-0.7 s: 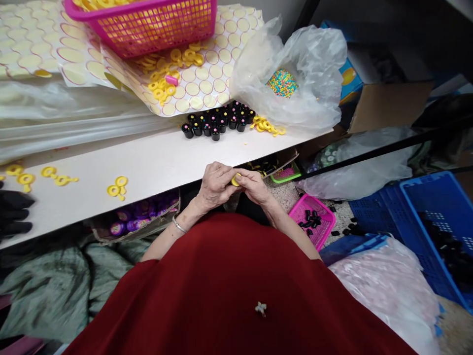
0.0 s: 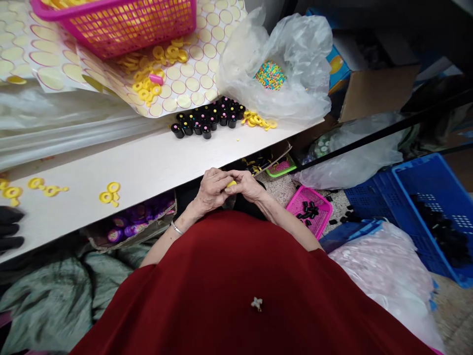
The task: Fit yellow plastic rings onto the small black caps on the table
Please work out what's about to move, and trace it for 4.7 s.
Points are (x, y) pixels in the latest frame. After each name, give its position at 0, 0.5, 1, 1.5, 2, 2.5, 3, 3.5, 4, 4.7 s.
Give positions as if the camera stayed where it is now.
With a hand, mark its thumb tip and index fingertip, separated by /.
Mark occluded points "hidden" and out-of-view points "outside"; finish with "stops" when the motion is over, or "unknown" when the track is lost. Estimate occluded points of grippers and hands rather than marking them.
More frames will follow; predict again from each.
yellow plastic ring: (231, 184) (245, 170) hidden hidden hidden hidden hidden hidden hidden hidden
small black cap: (207, 132) (207, 132) (204, 132) (225, 146) (224, 146) (224, 146) (223, 147) (223, 147) (222, 150) (223, 151)
yellow plastic ring: hidden hidden hidden hidden (254, 120) (230, 136) (224, 141) (224, 142) (223, 145) (223, 147)
left hand: (235, 187)/(234, 185) (212, 147)/(206, 145) (212, 134)/(206, 140) (227, 150)/(223, 152) (227, 152)/(223, 149) (219, 146)/(219, 139) (217, 140)/(219, 147) (221, 138)/(221, 146) (223, 135)/(223, 143) (221, 134)/(222, 145)
right hand: (225, 190)/(221, 178) (239, 170)/(243, 161) (255, 134)/(253, 133) (253, 121)/(252, 121) (249, 122)/(253, 114) (227, 140)/(229, 132) (222, 146)/(222, 144) (218, 145)/(220, 145) (223, 134)/(223, 142) (223, 136)/(224, 143)

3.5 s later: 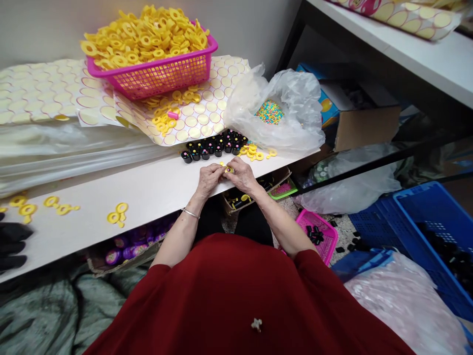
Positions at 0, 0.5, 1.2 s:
right hand: (223, 171)/(225, 172) (228, 162)/(228, 168) (228, 164)/(229, 169)

